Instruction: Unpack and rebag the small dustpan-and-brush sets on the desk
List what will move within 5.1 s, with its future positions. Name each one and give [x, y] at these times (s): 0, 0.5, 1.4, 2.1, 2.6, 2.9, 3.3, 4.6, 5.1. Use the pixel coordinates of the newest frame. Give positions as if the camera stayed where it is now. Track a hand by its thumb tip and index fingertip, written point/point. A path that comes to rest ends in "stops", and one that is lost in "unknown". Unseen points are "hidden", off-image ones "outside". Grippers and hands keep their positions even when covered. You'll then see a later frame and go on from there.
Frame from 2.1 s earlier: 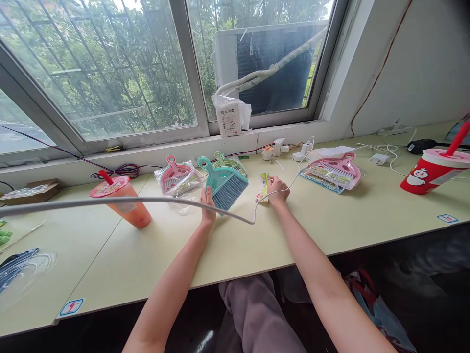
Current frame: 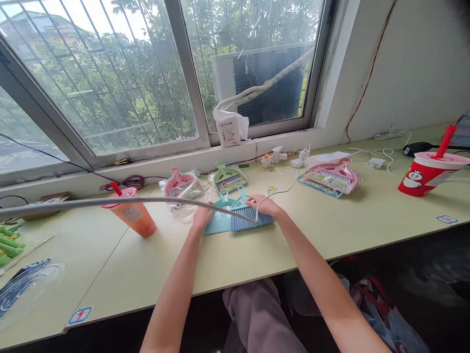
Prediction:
teal dustpan: [220, 216] [222, 215] [239, 218] [240, 220] [241, 210] [235, 200] [225, 193] [228, 190] [230, 191]
teal hand brush: [247, 212] [248, 206] [242, 214] [241, 219] [242, 210] [236, 202] [227, 194] stops
colorful paper label card: [272, 190] [272, 190] [272, 190] [272, 190] [272, 190] [269, 192] [258, 196] hidden [237, 198]
left hand: [212, 207]/[214, 206] [209, 204]/[211, 207] [236, 205]/[235, 202] [237, 207]/[237, 206] [235, 207]/[236, 207] [228, 200]/[227, 198] [220, 198]/[217, 196] [232, 204]/[223, 194] [228, 198]/[222, 192]
right hand: [246, 202]/[247, 204] [252, 196]/[250, 196] [243, 197]/[241, 187] [238, 205]/[237, 201] [247, 189]/[244, 189] [263, 195]/[262, 189] [255, 193]/[252, 190] unknown

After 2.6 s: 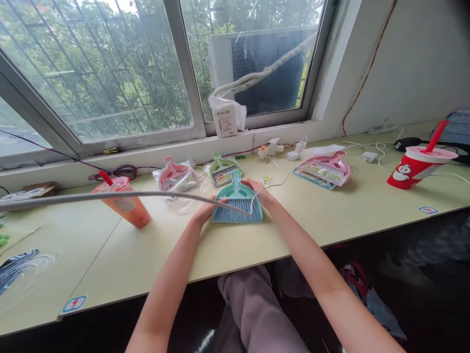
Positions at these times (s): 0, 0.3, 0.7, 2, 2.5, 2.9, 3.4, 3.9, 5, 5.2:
teal dustpan: [236, 201] [230, 191] [221, 184] [224, 181] [225, 183] [226, 183] [230, 179] [233, 178] [229, 190] [228, 191]
teal hand brush: [237, 201] [232, 193] [223, 185] [223, 184] [225, 184] [226, 184] [229, 180] [232, 179] [229, 190] [229, 190]
colorful paper label card: [267, 182] [264, 184] [253, 188] hidden [233, 189] [234, 189] [238, 184] [241, 183] [243, 188] [242, 190]
clear plastic bag: [185, 194] [185, 194] [185, 194] [185, 194] [185, 194] [185, 194] [189, 192] [195, 184] [206, 196] [209, 198]
left hand: [231, 198]/[231, 198] [224, 191]/[223, 189] [216, 190]/[212, 187] [228, 196]/[219, 185] [224, 189]/[218, 183] [226, 194]/[218, 183] [209, 187]/[210, 185] [195, 195]/[203, 190] [192, 188]/[189, 186] [199, 187]/[196, 182]
right hand: [243, 180]/[240, 181] [258, 187]/[258, 181] [251, 185]/[248, 182] unknown

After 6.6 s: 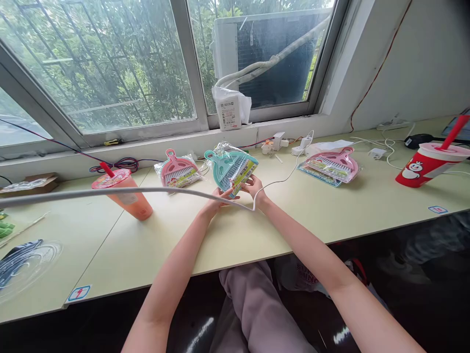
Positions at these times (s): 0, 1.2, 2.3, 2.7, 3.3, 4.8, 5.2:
teal dustpan: [231, 167] [231, 170] [233, 172] [227, 174] [225, 174] [231, 181] [232, 180]
teal hand brush: [232, 169] [231, 172] [234, 174] [227, 175] [225, 174] [232, 181] [233, 180]
colorful paper label card: [242, 176] [239, 181] [241, 182] [233, 182] [230, 181] [238, 189] [238, 188]
clear plastic bag: [229, 167] [230, 171] [232, 174] [227, 175] [225, 174] [232, 181] [233, 180]
left hand: [235, 188]/[232, 184] [228, 183]/[228, 182] [236, 192]/[236, 187] [223, 191]/[221, 187] [213, 190]/[211, 188] [228, 197]/[226, 198] [227, 197]/[225, 196]
right hand: [237, 183]/[242, 177] [236, 186]/[240, 178] [237, 187]/[241, 181] [244, 183]/[242, 181] [251, 177]/[249, 172] [248, 180]/[255, 184] [247, 178]/[256, 183]

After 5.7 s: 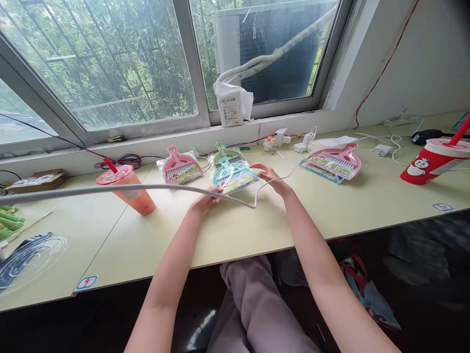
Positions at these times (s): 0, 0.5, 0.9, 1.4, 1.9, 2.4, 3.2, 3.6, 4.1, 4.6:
left hand: [223, 190]/[221, 191] [222, 190]/[219, 194] [227, 189]/[226, 189] [227, 185]/[232, 190] [228, 181]/[223, 178] [226, 181]/[220, 179] [223, 186]/[221, 182] [222, 181]/[221, 179] [224, 184]/[217, 176] [229, 185]/[216, 166]
right hand: [253, 173]/[248, 168] [248, 174]/[248, 176] [250, 168]/[250, 169] [253, 176]/[251, 175] [248, 174]/[250, 171] [240, 182]/[247, 172] [244, 179]/[244, 176] [245, 178]/[245, 176] [242, 178]/[242, 175] [245, 175]/[246, 173]

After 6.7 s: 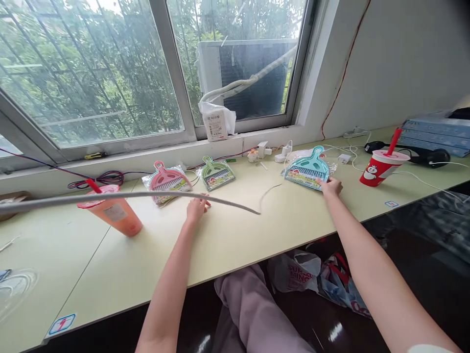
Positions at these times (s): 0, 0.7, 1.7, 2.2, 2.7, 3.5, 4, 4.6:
green dustpan: [216, 174] [216, 174] [216, 174] [215, 177] [210, 193] [200, 186] [212, 186] [211, 189]
green hand brush with gray bristles: [217, 176] [217, 176] [217, 176] [216, 178] [211, 193] [203, 186] [215, 186] [214, 189]
colorful paper label card: [219, 180] [219, 180] [219, 180] [217, 183] [214, 202] [210, 191] [222, 192] [225, 192]
clear plastic bag: [216, 176] [216, 176] [216, 176] [215, 179] [210, 194] [203, 186] [213, 186] [205, 183]
left hand: [208, 196]/[209, 198] [210, 199]/[212, 201] [208, 200]/[211, 202] [205, 199]/[208, 199] [197, 192]/[198, 193] [190, 191]/[183, 188] [197, 189]/[202, 186] [179, 192]/[181, 186]
right hand: [318, 179]/[321, 181] [316, 184]/[328, 179] [237, 178]/[242, 174] [231, 182]/[233, 180] [232, 192]/[227, 191] [221, 193]/[220, 197] [226, 189]/[228, 187] [225, 189]/[226, 181]

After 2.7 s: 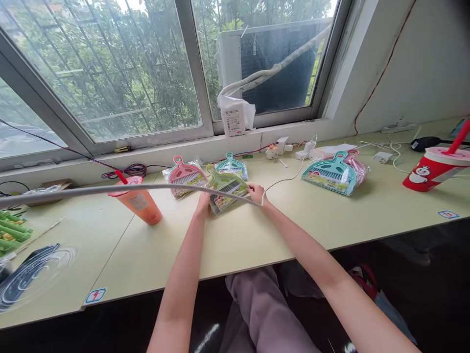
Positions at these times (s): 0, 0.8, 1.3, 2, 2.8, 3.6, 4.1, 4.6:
green dustpan: [226, 188] [217, 180] [229, 181] [227, 184] [242, 176] [227, 183] [223, 183] [236, 182]
green hand brush with gray bristles: [227, 188] [219, 180] [232, 181] [230, 185] [243, 176] [230, 187] [227, 186] [240, 184]
colorful paper label card: [230, 197] [226, 186] [240, 188] [242, 188] [253, 181] [252, 185] [274, 186] [274, 186]
clear plastic bag: [226, 189] [219, 180] [230, 181] [221, 178] [183, 176] [176, 192] stops
left hand: [213, 187]/[214, 187] [206, 185]/[199, 181] [213, 183]/[218, 181] [195, 185]/[197, 179] [180, 185]/[187, 183] [214, 183]/[216, 184] [206, 182]/[209, 181] [232, 191]/[228, 187]
right hand: [248, 188]/[243, 187] [236, 189]/[235, 193] [241, 185]/[245, 183] [241, 184]/[242, 177] [253, 180]/[255, 174] [250, 182]/[251, 178] [274, 178]/[283, 169] [232, 186]/[235, 186]

